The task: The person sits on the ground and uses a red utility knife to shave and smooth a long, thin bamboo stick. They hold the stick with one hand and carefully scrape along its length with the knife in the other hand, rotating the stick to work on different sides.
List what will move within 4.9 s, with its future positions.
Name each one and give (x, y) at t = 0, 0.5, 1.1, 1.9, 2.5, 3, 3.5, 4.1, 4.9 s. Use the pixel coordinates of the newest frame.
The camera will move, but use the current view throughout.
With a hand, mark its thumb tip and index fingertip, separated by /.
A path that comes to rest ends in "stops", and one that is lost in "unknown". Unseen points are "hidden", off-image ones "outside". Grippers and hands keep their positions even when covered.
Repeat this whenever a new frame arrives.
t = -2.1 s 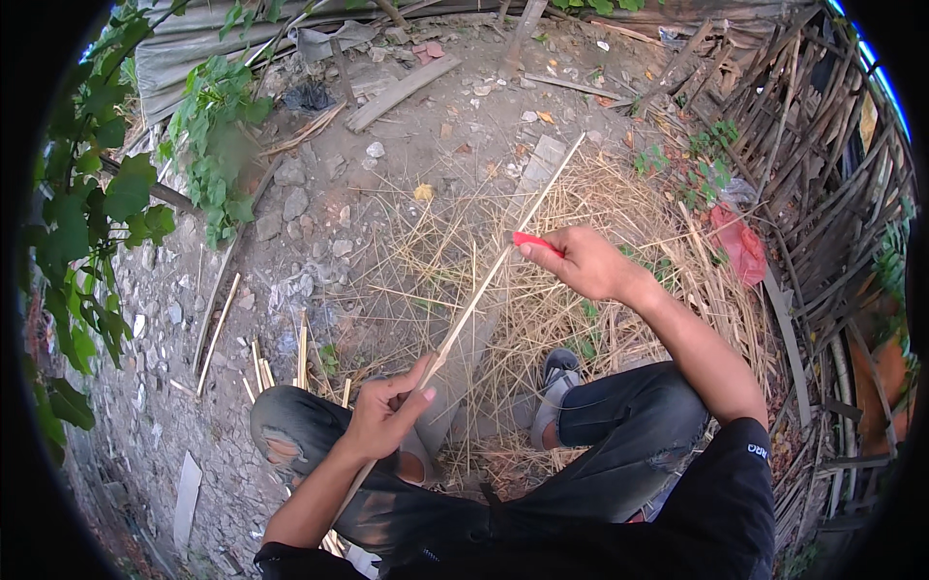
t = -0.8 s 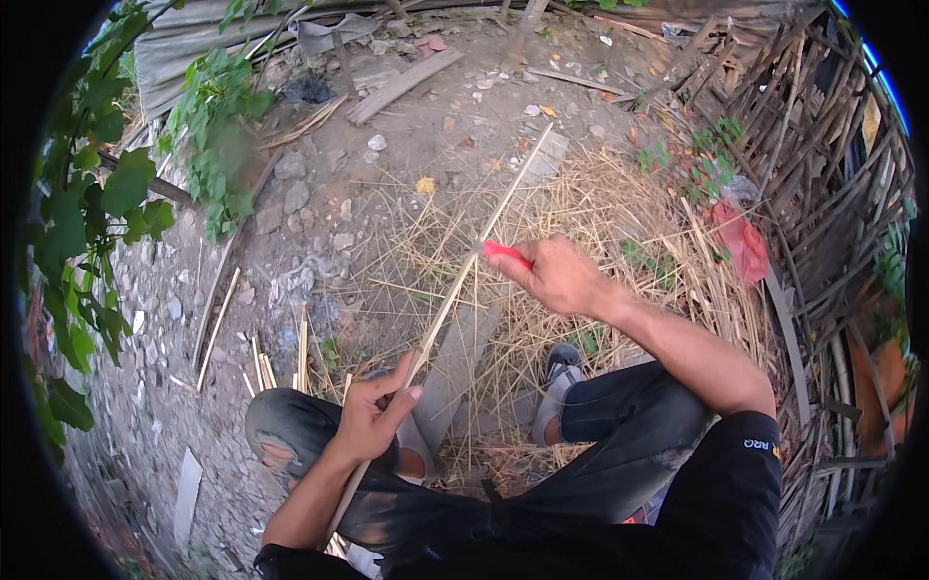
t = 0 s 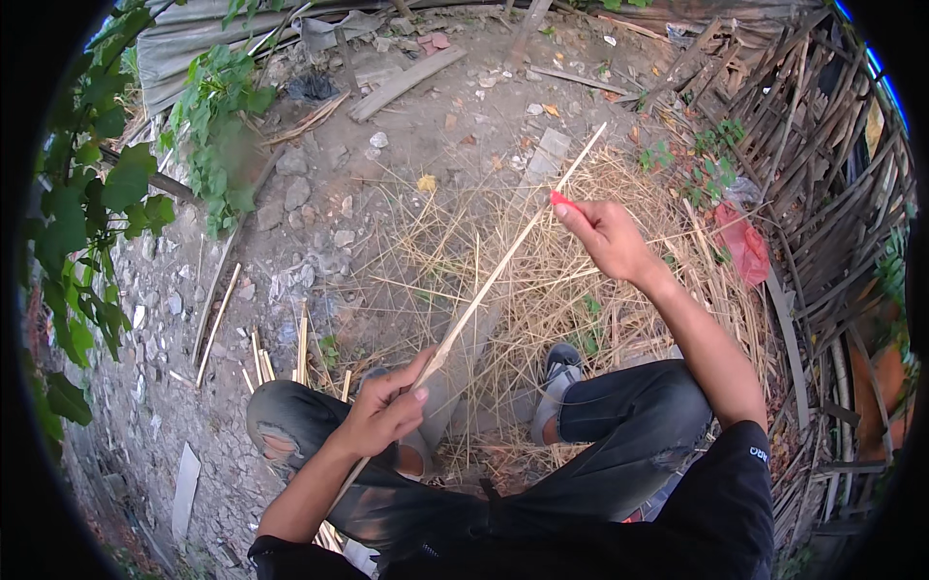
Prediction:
long thin bamboo stick: (456, 331) (428, 334) (476, 343) (439, 346) (423, 349) (423, 343) (451, 377) (452, 354) (479, 339)
red utility knife: (568, 206) (513, 235) (629, 175) (514, 249) (458, 325) (476, 275) (673, 169) (575, 179) (612, 182)
left hand: (423, 395)/(436, 351) (401, 387)/(419, 347) (430, 404)/(458, 371) (433, 370)/(450, 357) (421, 351)/(438, 353) (424, 344)/(439, 343) (424, 402)/(439, 397) (436, 385)/(450, 371) (443, 406)/(453, 373)
right hand: (561, 211)/(579, 237) (504, 239)/(528, 264) (614, 175)/(603, 201) (496, 260)/(510, 270) (451, 337)/(483, 338) (469, 287)/(497, 290) (658, 163)/(657, 198) (542, 184)/(562, 213) (598, 174)/(597, 195)

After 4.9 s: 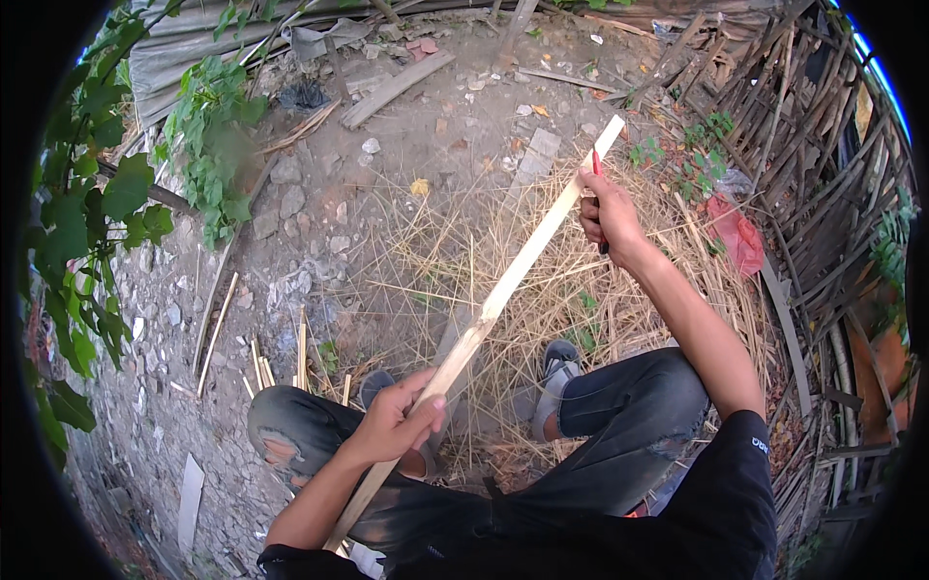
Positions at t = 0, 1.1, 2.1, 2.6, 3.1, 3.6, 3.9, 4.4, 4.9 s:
long thin bamboo stick: (473, 335) (437, 320) (463, 313) (466, 317) (443, 314) (449, 328) (438, 329) (470, 334) (463, 333)
red utility knife: (598, 177) (478, 287) (614, 172) (562, 188) (499, 255) (536, 224) (500, 260) (598, 177) (531, 218)
left hand: (441, 402)/(450, 371) (420, 384)/(421, 347) (422, 398)/(424, 354) (429, 400)/(429, 357) (423, 388)/(420, 351) (423, 400)/(421, 364) (420, 394)/(416, 361) (433, 411)/(434, 373) (446, 402)/(445, 353)
right hand: (584, 169)/(584, 190) (470, 295)/(501, 302) (584, 168)/(587, 189) (512, 209)/(555, 218) (486, 263)/(520, 278) (521, 229)/(542, 254) (495, 259)/(516, 274) (584, 177)/(588, 207) (489, 238)/(517, 238)

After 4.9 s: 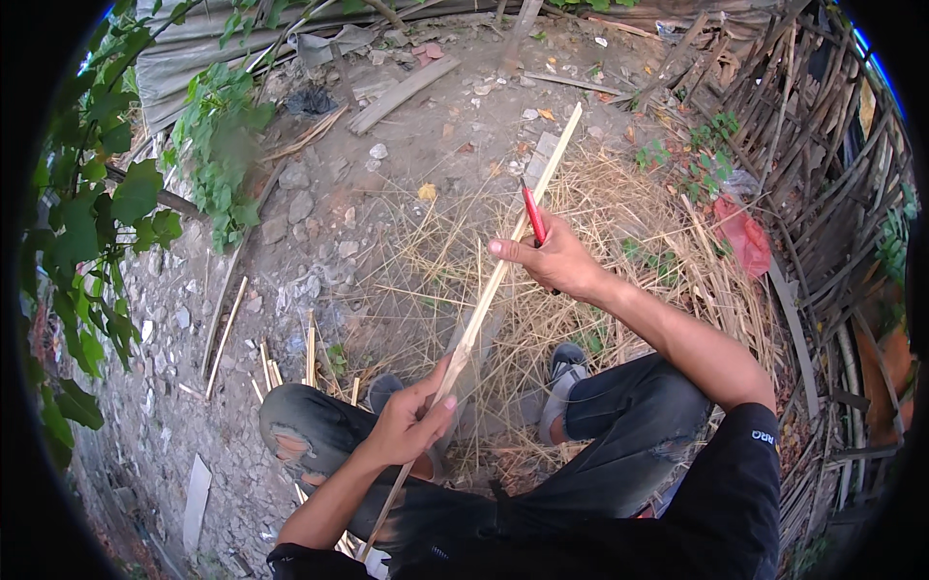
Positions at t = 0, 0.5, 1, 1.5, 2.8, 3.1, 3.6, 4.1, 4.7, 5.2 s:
long thin bamboo stick: (469, 336) (431, 326) (434, 339) (435, 340) (432, 330) (446, 335) (445, 348) (440, 336) stops
red utility knife: (536, 222) (474, 306) (491, 258) (498, 252) (464, 329) (505, 253) (539, 195) (581, 195) (489, 264) (489, 276)
left hand: (452, 404)/(451, 356) (430, 368)/(426, 328) (432, 375)/(429, 334) (428, 385)/(427, 339) (428, 355)/(429, 321) (430, 371)/(435, 338) (429, 388)/(436, 355) (435, 378)/(432, 343) (440, 365)/(429, 332) (438, 372)/(428, 336)
right hand: (494, 243)/(522, 243) (463, 324)/(488, 317) (474, 266)/(497, 275) (486, 260)/(508, 263) (458, 336)/(483, 328) (485, 269)/(508, 282) (526, 201)/(547, 232) (577, 200)/(586, 230) (472, 283)/(497, 293) (479, 286)/(506, 295)

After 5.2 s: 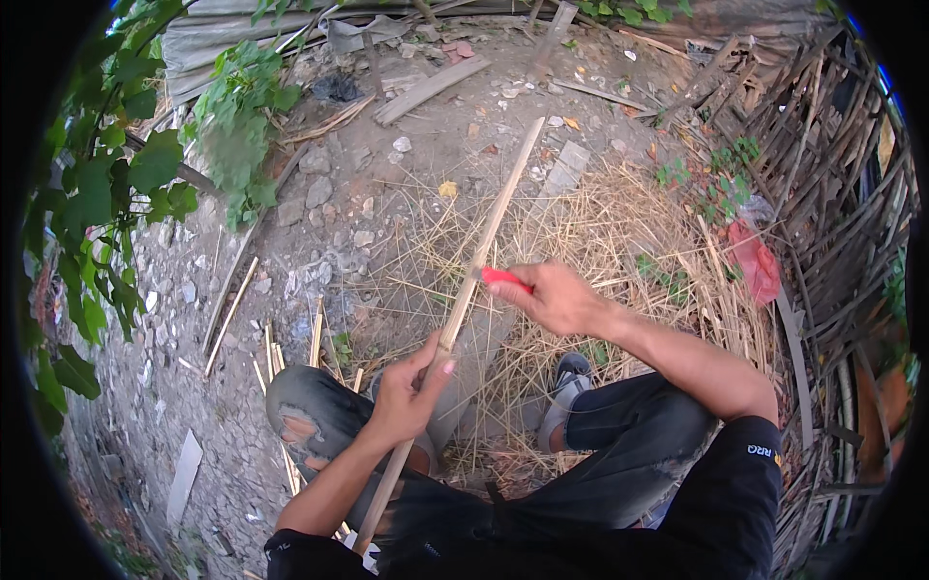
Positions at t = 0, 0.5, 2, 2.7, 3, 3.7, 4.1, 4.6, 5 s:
long thin bamboo stick: (449, 335) (482, 353) (491, 357) (447, 386) (435, 388) (420, 384) (428, 382) (434, 384) (440, 389)
red utility knife: (507, 280) (665, 191) (665, 186) (540, 244) (521, 258) (482, 315) (479, 317) (540, 252) (579, 217)
left hand: (449, 371)/(441, 334) (457, 411)/(458, 368) (446, 418)/(466, 390) (456, 376)/(475, 353) (447, 368)/(470, 359) (431, 356)/(451, 365) (438, 358)/(456, 370) (436, 379)/(453, 397) (443, 371)/(464, 384)
right hand: (497, 288)/(521, 299) (662, 189)/(658, 221) (655, 172)/(646, 195) (517, 270)/(534, 241) (509, 271)/(540, 225) (476, 328)/(508, 327) (474, 328)/(508, 331) (529, 253)/(552, 275) (534, 238)/(576, 251)

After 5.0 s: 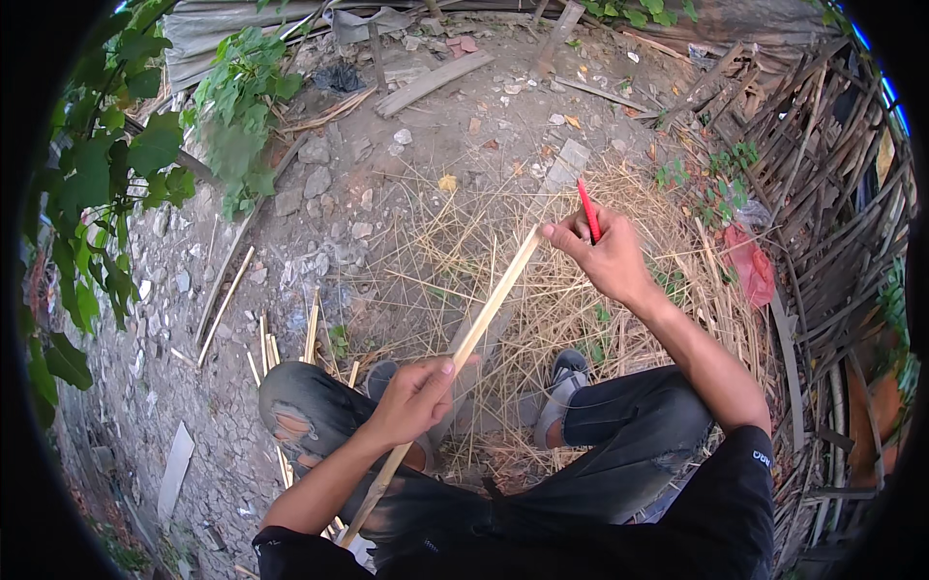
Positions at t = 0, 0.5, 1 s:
long thin bamboo stick: (446, 381) (450, 378) (427, 377)
red utility knife: (589, 213) (552, 239) (485, 331)
left hand: (449, 363)/(468, 377) (463, 368)/(467, 341) (450, 354)/(448, 330)
right hand: (545, 232)/(584, 247) (512, 269)/(546, 268) (480, 342)/(506, 343)

